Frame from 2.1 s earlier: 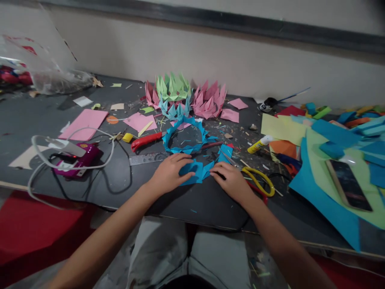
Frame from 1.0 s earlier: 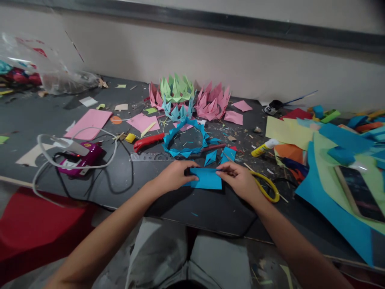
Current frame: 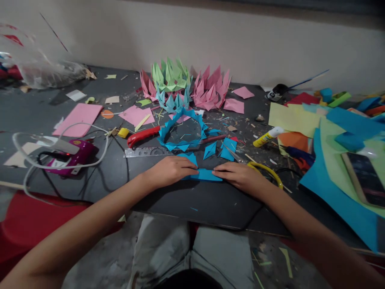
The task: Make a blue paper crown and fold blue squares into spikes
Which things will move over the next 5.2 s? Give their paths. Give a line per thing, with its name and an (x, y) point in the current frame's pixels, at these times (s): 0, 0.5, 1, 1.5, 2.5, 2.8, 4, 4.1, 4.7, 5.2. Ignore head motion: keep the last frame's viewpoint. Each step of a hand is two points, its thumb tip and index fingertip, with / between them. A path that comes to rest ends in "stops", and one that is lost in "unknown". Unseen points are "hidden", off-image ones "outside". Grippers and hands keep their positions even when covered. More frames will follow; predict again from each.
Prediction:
left hand: (191, 173)/(198, 175) (190, 178)/(197, 179) (190, 179)/(197, 180) (193, 182)/(198, 183) (186, 183)/(193, 171) (197, 179)/(195, 173) (202, 165)/(196, 169) (201, 166)/(195, 169) (201, 175)/(201, 172) (201, 175)/(204, 172)
right hand: (223, 175)/(211, 176) (224, 177)/(211, 178) (223, 179)/(211, 181) (222, 179)/(210, 179) (230, 177)/(225, 182) (208, 182)/(206, 171) (214, 169)/(220, 176) (215, 168)/(218, 174) (216, 173)/(209, 168) (215, 175)/(208, 171)

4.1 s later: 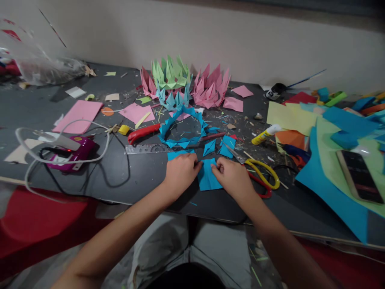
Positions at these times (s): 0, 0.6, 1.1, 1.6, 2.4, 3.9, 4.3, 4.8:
blue paper piece: (209, 175) (209, 176) (208, 175) (208, 176) (208, 176) (208, 176) (208, 176) (210, 185)
left hand: (200, 163)/(195, 165) (200, 171)/(201, 169) (200, 171)/(203, 168) (201, 172)/(204, 170) (201, 172)/(203, 171) (198, 190)/(201, 176) (205, 167)/(210, 162) (205, 175)/(210, 172)
right hand: (214, 165)/(217, 170) (215, 169)/(208, 165) (214, 171)/(207, 167) (215, 171)/(207, 168) (214, 172)/(208, 169) (209, 168)/(203, 161) (213, 165)/(211, 154) (220, 159)/(215, 155)

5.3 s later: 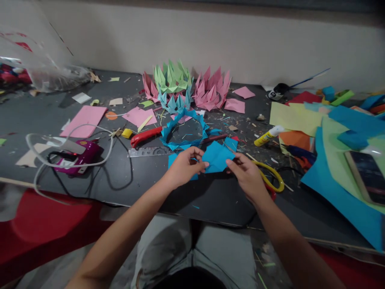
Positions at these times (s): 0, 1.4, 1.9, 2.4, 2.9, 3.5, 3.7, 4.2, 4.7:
blue paper piece: (217, 157) (211, 179) (212, 180) (212, 179) (214, 181) (213, 180) (211, 179) (212, 176) (215, 176)
left hand: (210, 165)/(204, 159) (205, 178)/(206, 175) (205, 179)/(206, 176) (203, 179)/(205, 177) (208, 180)/(207, 176) (207, 189)/(207, 179) (201, 194)/(204, 185) (208, 166)/(215, 164) (204, 170)/(210, 169)
right hand: (227, 160)/(227, 156) (218, 174)/(210, 174) (218, 175)/(211, 175) (218, 176)/(210, 175) (220, 178)/(216, 178) (213, 170)/(206, 165) (213, 170)/(206, 165) (222, 175)/(220, 166) (221, 172)/(219, 169)

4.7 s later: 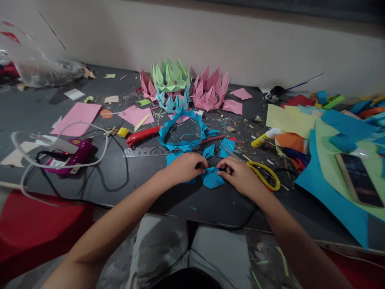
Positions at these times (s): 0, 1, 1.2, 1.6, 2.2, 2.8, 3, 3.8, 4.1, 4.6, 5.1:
blue paper piece: (212, 177) (208, 178) (208, 178) (208, 178) (210, 177) (213, 177) (213, 176) (210, 169) (209, 169) (210, 168) (213, 169)
left hand: (202, 171)/(207, 170) (198, 171)/(200, 173) (197, 172)/(199, 174) (194, 176)/(195, 175) (208, 197)/(206, 177) (202, 187)/(203, 180) (204, 181)/(204, 176) (203, 178)/(206, 175) (203, 178)/(206, 176) (202, 181)/(202, 181) (208, 183)/(205, 178)
right hand: (219, 173)/(217, 170) (212, 174)/(206, 173) (212, 174)/(206, 173) (212, 174)/(206, 173) (210, 176)/(205, 171) (222, 171)/(219, 169) (218, 185)/(218, 184) (212, 176)/(213, 178) (211, 172)/(213, 176) (211, 172)/(213, 175) (210, 175)/(214, 171)

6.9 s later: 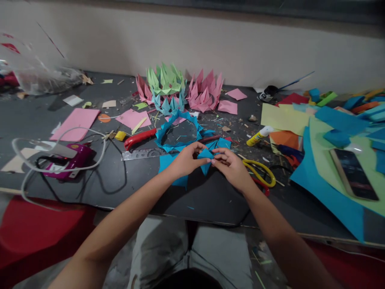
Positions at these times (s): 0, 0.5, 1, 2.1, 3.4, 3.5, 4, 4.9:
blue paper piece: (205, 160) (214, 175) (206, 172) (206, 174) (209, 169) (209, 169) stops
left hand: (211, 161)/(208, 153) (212, 165)/(209, 168) (202, 171)/(203, 171) (196, 175)/(196, 174) (207, 178)/(202, 173) (208, 177)/(202, 174) (207, 177)/(207, 173) (205, 182)/(204, 182)
right hand: (212, 161)/(212, 154) (213, 167)/(210, 161) (210, 171)/(205, 166) (212, 171)/(205, 173) (212, 179)/(209, 175) (214, 177)/(208, 176) (214, 177)/(211, 179) (210, 170)/(213, 174)

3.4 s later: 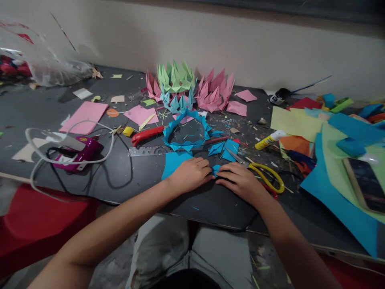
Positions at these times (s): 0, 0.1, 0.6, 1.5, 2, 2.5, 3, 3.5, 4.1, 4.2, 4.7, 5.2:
blue paper piece: (216, 169) (216, 169) (218, 170) (218, 167) (216, 168) (217, 169) (219, 169) (216, 168) (216, 152) (216, 152) hidden hidden
blue paper piece: hidden hidden hidden hidden hidden hidden hidden (186, 166) (185, 163) (186, 162) (204, 160) (206, 158)
stack of blue paper pieces: (174, 163) (174, 163) (174, 163) (174, 163) (174, 163) (174, 163) (174, 163) (182, 175) (182, 174) (183, 174) stops
left hand: (213, 178)/(208, 173) (214, 178)/(208, 174) (213, 177)/(213, 173) (211, 183)/(209, 183) (213, 186)/(212, 181) (213, 184)/(214, 179) (213, 176)/(215, 174) (189, 175)/(191, 157) (188, 164)/(190, 155) (189, 163)/(191, 156) (203, 165)/(206, 158) (200, 157)/(200, 141)
right hand: (219, 180)/(215, 176) (220, 178)/(214, 176) (221, 178)/(217, 180) (216, 171)/(219, 175) (216, 171)/(219, 173) (222, 171)/(223, 173) (225, 168)/(223, 167) (218, 171)/(218, 174) (219, 161)/(216, 160) (217, 163)/(214, 163) (210, 163)/(211, 153) (217, 160)/(219, 147)

